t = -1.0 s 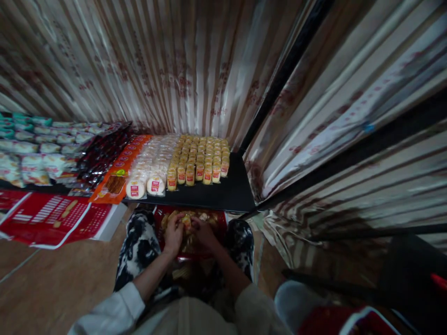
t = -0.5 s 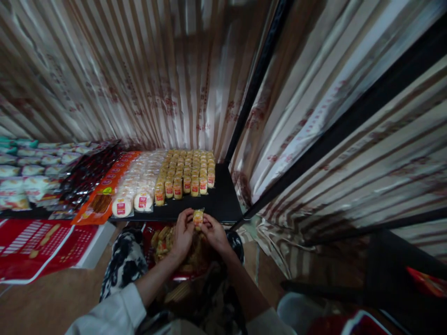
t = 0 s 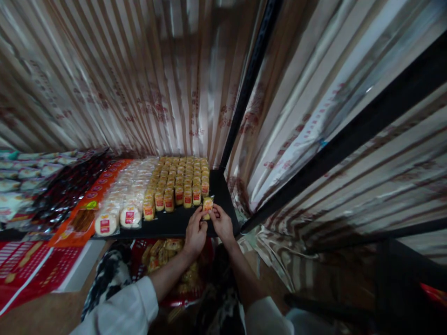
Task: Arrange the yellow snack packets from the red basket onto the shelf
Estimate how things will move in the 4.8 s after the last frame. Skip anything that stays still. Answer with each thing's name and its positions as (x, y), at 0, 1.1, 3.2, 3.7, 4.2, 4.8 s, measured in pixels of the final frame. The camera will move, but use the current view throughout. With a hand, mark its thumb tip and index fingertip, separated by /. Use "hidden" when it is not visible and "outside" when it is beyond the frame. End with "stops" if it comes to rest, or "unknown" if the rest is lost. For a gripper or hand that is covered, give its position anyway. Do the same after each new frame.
yellow snack packet: (207, 207) (206, 193) stops
yellow snack packet: hidden hidden hidden (165, 250) (166, 257) (164, 273)
left hand: (203, 222)/(208, 214) (205, 211)/(210, 204) unknown
right hand: (210, 211)/(210, 205) (210, 196)/(209, 196) unknown

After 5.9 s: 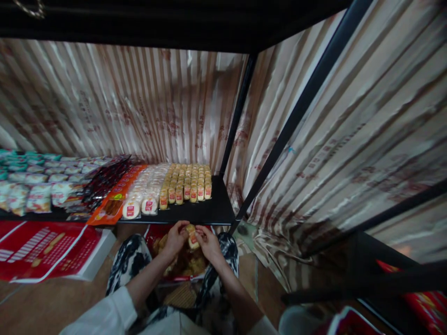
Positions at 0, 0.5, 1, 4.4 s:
yellow snack packet: (192, 236) (209, 208) (209, 197) (209, 196)
left hand: (189, 232)/(189, 225) (200, 214)/(200, 207) (208, 209)/(210, 201) (183, 232)/(184, 235)
right hand: (195, 234)/(194, 227) (212, 207)/(211, 203) (213, 196)/(211, 193) (192, 227)/(191, 223)

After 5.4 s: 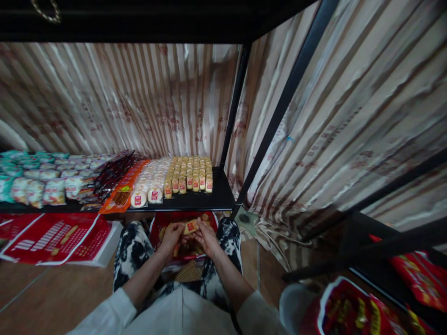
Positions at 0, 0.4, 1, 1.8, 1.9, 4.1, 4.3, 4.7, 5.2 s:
yellow snack packet: (191, 226) (198, 216) (204, 190) (204, 185) stops
left hand: (184, 225)/(186, 226) (191, 218)/(192, 219) (199, 201)/(201, 195) (202, 194)/(204, 187) (202, 195)/(204, 188) unknown
right hand: (198, 218)/(196, 222) (196, 217)/(196, 218) (206, 192)/(207, 187) (209, 189)/(210, 182) (211, 188)/(213, 181) (179, 227)/(175, 223) unknown

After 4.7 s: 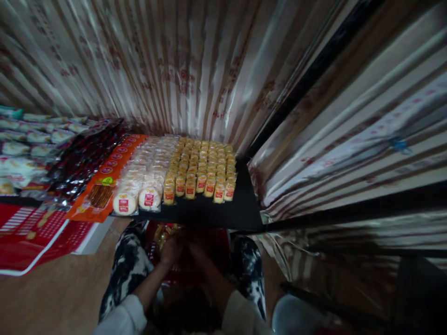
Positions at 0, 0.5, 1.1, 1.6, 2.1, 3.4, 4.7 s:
yellow snack packet: hidden (191, 244) (201, 240) (205, 235) (218, 233) (243, 158) (238, 155)
left hand: (181, 240)/(183, 238) (189, 248)/(188, 245) (202, 259)/(195, 249) (195, 248)/(198, 238) (208, 240)/(214, 230) (243, 156)/(248, 158) (239, 204)/(251, 199)

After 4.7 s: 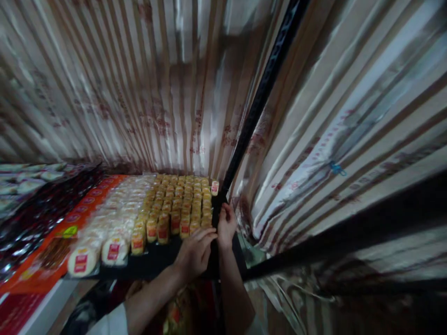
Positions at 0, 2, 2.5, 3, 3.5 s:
yellow snack packet: hidden (147, 299) (149, 322) (178, 302) (221, 230)
right hand: (224, 209)/(223, 205) (159, 296)/(157, 282) (160, 310)/(162, 295) unknown

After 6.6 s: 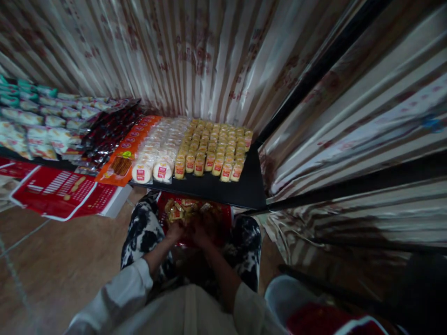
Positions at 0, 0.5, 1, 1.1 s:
right hand: (190, 229)/(186, 227) (188, 229)/(185, 223) (196, 224)/(193, 215) (200, 222)/(197, 217)

